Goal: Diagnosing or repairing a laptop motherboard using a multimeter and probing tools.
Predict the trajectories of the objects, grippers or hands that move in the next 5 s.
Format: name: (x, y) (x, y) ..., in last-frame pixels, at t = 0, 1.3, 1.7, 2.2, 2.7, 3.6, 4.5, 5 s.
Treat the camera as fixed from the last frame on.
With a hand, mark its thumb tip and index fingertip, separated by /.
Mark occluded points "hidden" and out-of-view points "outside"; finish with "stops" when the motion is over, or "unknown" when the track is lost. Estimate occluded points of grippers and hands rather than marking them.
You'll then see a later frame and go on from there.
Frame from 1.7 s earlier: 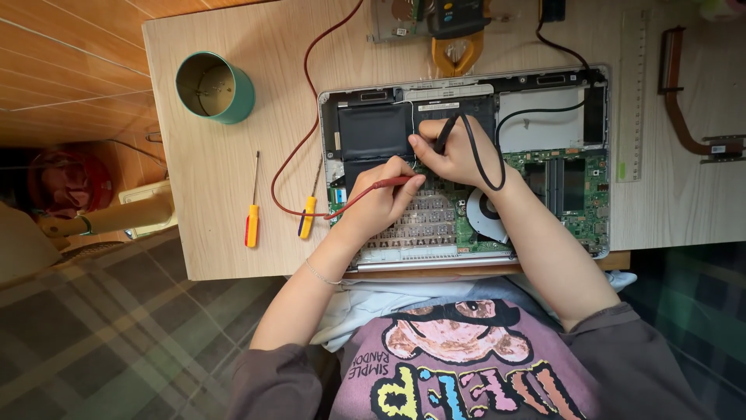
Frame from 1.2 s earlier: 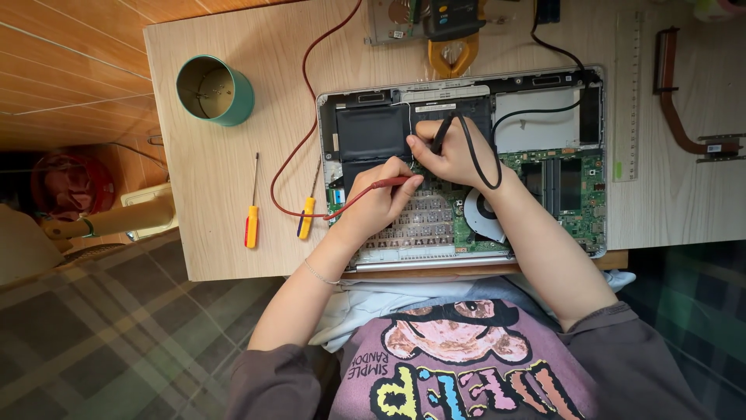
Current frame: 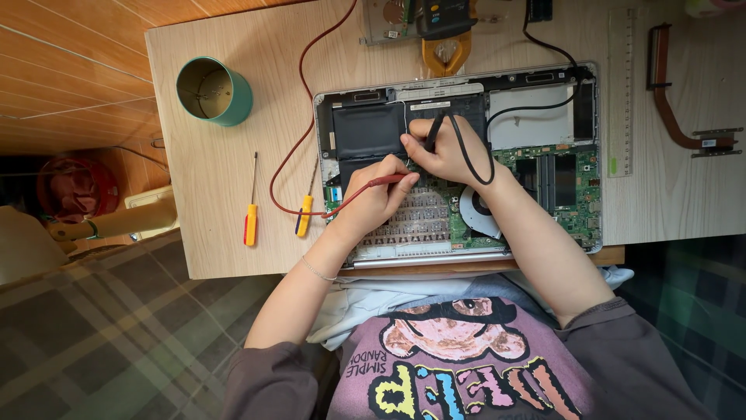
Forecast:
red multimeter probe: hidden (384, 183) (385, 185) (388, 184) (363, 188) (375, 194) stops
black multimeter probe: (434, 134) (431, 136) (428, 138) (434, 139) (456, 134) (436, 153) (442, 141) (443, 140)
right hand: (404, 140)/(427, 148) (403, 143)/(426, 148) (403, 146)/(424, 151) (405, 147)/(426, 152) (410, 141)/(420, 148) (401, 160)/(424, 163) (401, 150)/(429, 155) (402, 168)/(416, 163)

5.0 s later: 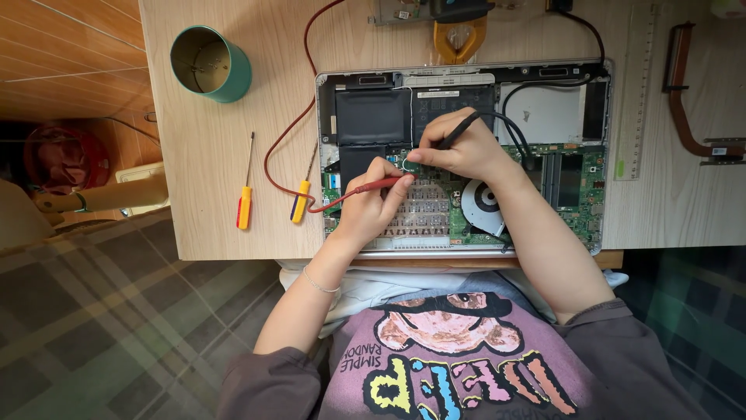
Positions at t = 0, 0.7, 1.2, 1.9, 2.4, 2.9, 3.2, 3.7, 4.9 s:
red multimeter probe: (378, 183) (378, 184) (383, 186) (376, 177) (378, 177) (379, 182) (381, 180) (370, 173) (457, 127)
black multimeter probe: (455, 133) (450, 139) (448, 135) (501, 163) (489, 174) (487, 174) stops
left hand: (410, 179)/(398, 179) (410, 179)/(397, 178) (413, 181)/(400, 178) (409, 171)/(396, 174) (408, 169)/(395, 175) (412, 172)/(400, 177) (410, 170)/(400, 176) (389, 165)/(381, 173) (456, 151)/(438, 140)
right hand: (411, 159)/(425, 155) (405, 148)/(425, 157) (408, 138)/(423, 158) (456, 153)/(456, 157) (450, 158)/(465, 168) (446, 160)/(463, 169) (446, 161)/(463, 169) stops

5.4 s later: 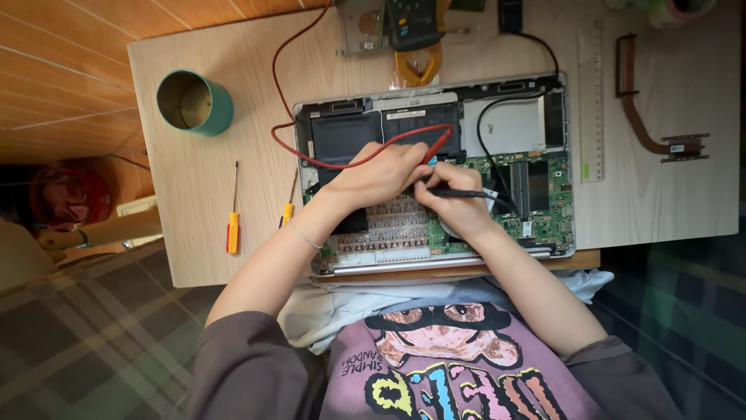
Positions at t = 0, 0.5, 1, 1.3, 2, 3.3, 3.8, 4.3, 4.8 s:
red multimeter probe: (434, 149) (431, 150) (428, 155) (397, 146) (381, 257) (403, 290) (401, 295) (400, 297) (411, 290)
black multimeter probe: (455, 192) (453, 194) (451, 194) (461, 190) (520, 245) (536, 262) (536, 263) (531, 270) (503, 277)
left hand: (427, 174)/(412, 161) (427, 175)/(411, 165) (426, 175)/(412, 167) (412, 176)/(399, 169) (403, 265)/(403, 246) (440, 281)/(427, 263) (441, 279)/(428, 261) (438, 274)/(423, 259) (446, 265)/(432, 248)
right hand: (418, 186)/(431, 186) (417, 188)/(431, 189) (417, 189)/(431, 190) (425, 183)/(436, 186) (491, 263)/(477, 246) (499, 243)/(457, 235) (495, 243)/(448, 238) (492, 242)/(448, 230) (471, 248)/(448, 225)

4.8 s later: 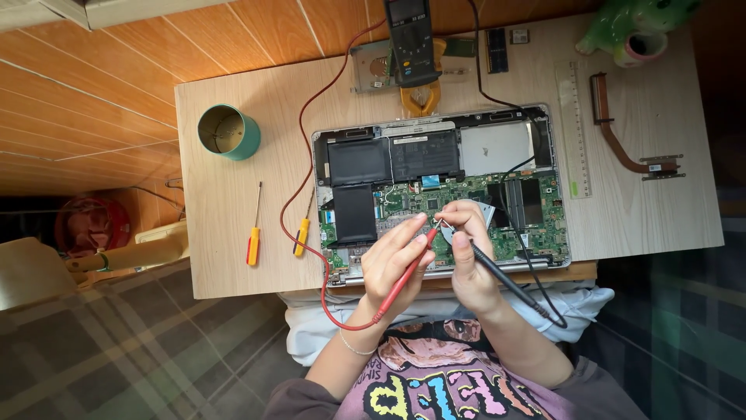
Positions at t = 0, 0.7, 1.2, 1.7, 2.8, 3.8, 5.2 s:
red multimeter probe: (407, 273) (412, 272) (406, 246) (399, 237) (395, 262) (371, 218) (377, 217)
black multimeter probe: (492, 268) (475, 267) (467, 255) (465, 251) (430, 244) (462, 162) (462, 162)
left hand: (438, 251)/(424, 234) (439, 243)/(426, 230) (431, 222)/(418, 210) (424, 213)/(411, 200) (423, 255)/(413, 245) (387, 199)/(377, 206) (390, 198)/(382, 203)
right hand: (460, 236)/(440, 220) (445, 231)/(439, 215) (434, 212)/(432, 198) (428, 204)/(427, 191) (407, 211)/(424, 184) (426, 85)/(441, 79) (402, 38)/(420, 43)

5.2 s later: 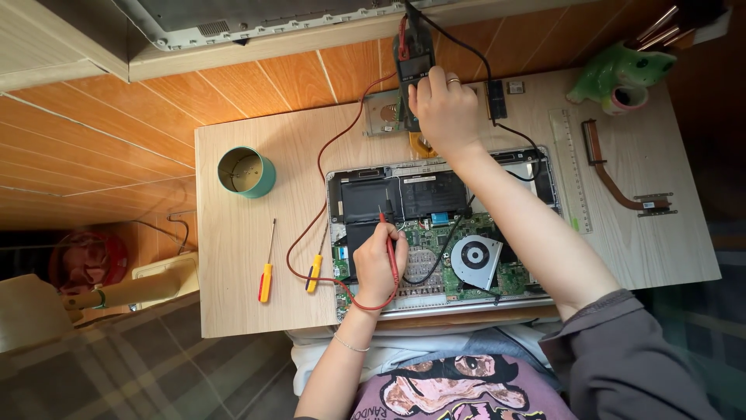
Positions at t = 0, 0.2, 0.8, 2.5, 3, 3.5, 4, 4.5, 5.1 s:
red multimeter probe: (390, 251) (390, 250) (391, 249) (394, 248) (394, 248) (394, 247) (395, 247) (394, 250) (424, 304)
black multimeter probe: (471, 202) (471, 202) (471, 202) (471, 202) (471, 202) (471, 202) (471, 202) (467, 233) (464, 268)
left hand: (403, 233)/(395, 237) (403, 232)/(395, 236) (403, 233)/(396, 236) (406, 231)/(398, 235) (406, 233)/(399, 237) (406, 233)/(398, 236) (406, 232)/(398, 235) (408, 234)/(400, 237) (448, 305)/(439, 289)
right hand: (413, 88)/(430, 92) (414, 85)/(430, 94) (413, 93)/(433, 96) (415, 101)/(445, 59) (417, 100)/(441, 55) (417, 101)/(444, 54) (418, 101)/(444, 55) (433, 169)/(431, 138) (453, 263)/(455, 244)

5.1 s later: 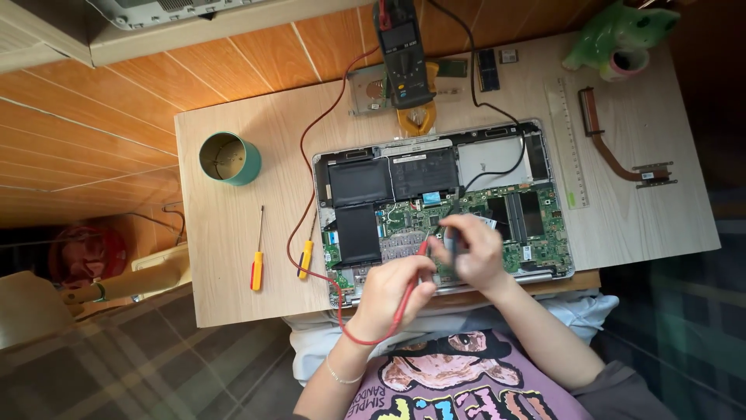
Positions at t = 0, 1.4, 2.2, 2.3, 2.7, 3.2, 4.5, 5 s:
red multimeter probe: (410, 285) (407, 301) (407, 297) (407, 297) (408, 295) (406, 279) (392, 278) (339, 278)
black multimeter probe: (452, 246) (506, 278) (493, 289) (493, 289) (490, 287) (480, 278) (481, 271) (626, 271)
left hand: (435, 285)/(426, 269) (425, 285)/(431, 268) (420, 282)/(427, 268) (421, 280)/(428, 269) (421, 277)/(429, 270) (417, 267)/(424, 257) (404, 266)/(404, 250) (357, 274)/(351, 266)
right hand: (440, 242)/(442, 223) (486, 261)/(450, 240) (467, 267)/(443, 239) (465, 267)/(444, 237) (462, 265)/(442, 236) (452, 257)/(436, 230) (453, 253)/(438, 228) (597, 240)/(579, 213)

